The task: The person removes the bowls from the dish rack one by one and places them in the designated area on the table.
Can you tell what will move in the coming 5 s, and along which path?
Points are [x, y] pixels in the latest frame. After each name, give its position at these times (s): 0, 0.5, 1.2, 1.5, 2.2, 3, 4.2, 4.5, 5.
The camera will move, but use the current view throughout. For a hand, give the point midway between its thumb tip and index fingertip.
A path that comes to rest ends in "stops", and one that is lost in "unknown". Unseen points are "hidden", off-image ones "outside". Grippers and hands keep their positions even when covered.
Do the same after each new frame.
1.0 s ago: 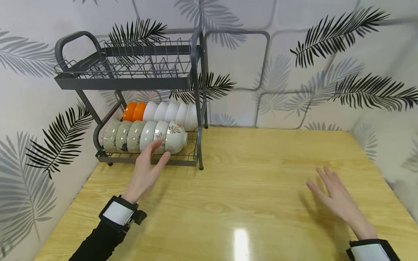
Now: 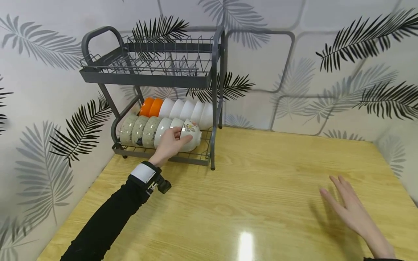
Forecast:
white bowl with colorful flowers: [191, 136] [192, 136] [193, 134] [194, 136] [236, 181] [250, 193] [276, 174] [272, 165] [273, 154]
left hand: [192, 133] [193, 134] [191, 134] [191, 142] [229, 186] [241, 202] [238, 193] [235, 193] [231, 188]
right hand: [320, 178] [320, 178] [319, 176] [315, 171] [276, 178] [254, 210] [275, 186] [271, 178] [270, 166]

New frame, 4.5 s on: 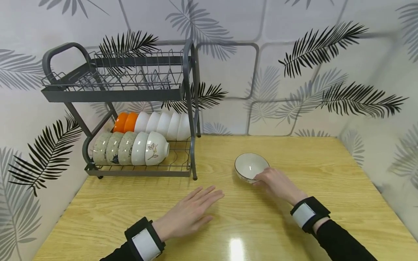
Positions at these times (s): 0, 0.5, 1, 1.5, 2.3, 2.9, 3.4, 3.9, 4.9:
white bowl with colorful flowers: [251, 167] [252, 157] stops
left hand: [219, 200] [214, 196] [212, 195] [203, 181] [167, 151] [158, 144] [157, 143] [158, 140] [161, 143]
right hand: [252, 180] [251, 169] [249, 167] [259, 164] [281, 163] [297, 161] [304, 163] [306, 165] [305, 166]

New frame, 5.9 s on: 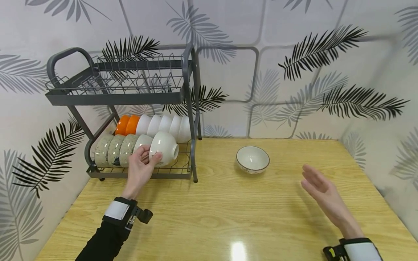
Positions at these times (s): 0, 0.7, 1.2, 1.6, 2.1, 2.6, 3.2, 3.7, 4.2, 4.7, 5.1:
white bowl with leaf sprig: [164, 149] [179, 160] [202, 176] [218, 188] [226, 200] [230, 203] [232, 204] [241, 199] [252, 182] [256, 164] [255, 156]
left hand: [165, 149] [182, 168] [203, 188] [214, 201] [220, 209] [222, 211] [224, 212] [224, 207] [220, 207] [220, 210] [220, 211]
right hand: [297, 171] [286, 173] [269, 182] [250, 195] [234, 208] [231, 216] [236, 219] [243, 213] [251, 196] [254, 178] [252, 169]

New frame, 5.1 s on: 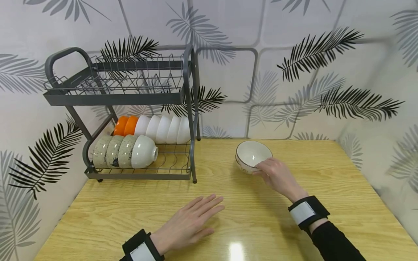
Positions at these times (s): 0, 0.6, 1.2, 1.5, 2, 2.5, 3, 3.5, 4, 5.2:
left hand: [220, 211] [221, 212] [221, 213] [221, 212] [213, 196] [190, 169] [167, 154] [156, 148] [149, 144] [150, 145]
right hand: [251, 170] [249, 166] [249, 166] [248, 166] [250, 167] [256, 172] [261, 177] [264, 183] [265, 185] [266, 186]

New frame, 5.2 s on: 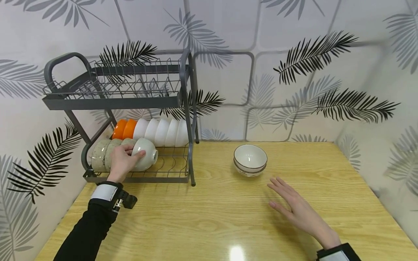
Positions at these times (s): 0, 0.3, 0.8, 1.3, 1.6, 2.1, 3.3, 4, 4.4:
pale green bowl with brown rim: [144, 154] [145, 154] [148, 155] [166, 161] [178, 166] [196, 178] [226, 197] [232, 193] [238, 184]
left hand: [149, 148] [149, 148] [151, 152] [168, 166] [181, 174] [198, 190] [220, 207] [223, 202] [218, 189]
right hand: [264, 189] [265, 188] [267, 186] [265, 185] [261, 186] [253, 188] [229, 210] [235, 209] [240, 199]

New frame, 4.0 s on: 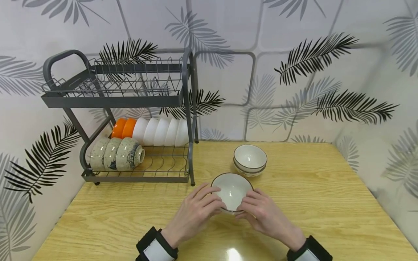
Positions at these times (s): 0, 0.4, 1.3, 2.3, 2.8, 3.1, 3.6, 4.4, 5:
pale green bowl with brown rim: [232, 193] [238, 184] [253, 151] stops
left hand: [223, 202] [218, 189] [209, 183] [204, 181] [179, 171] [153, 158] [135, 150] stops
right hand: [235, 209] [240, 199] [249, 165] [253, 162] [264, 161] [265, 161] stops

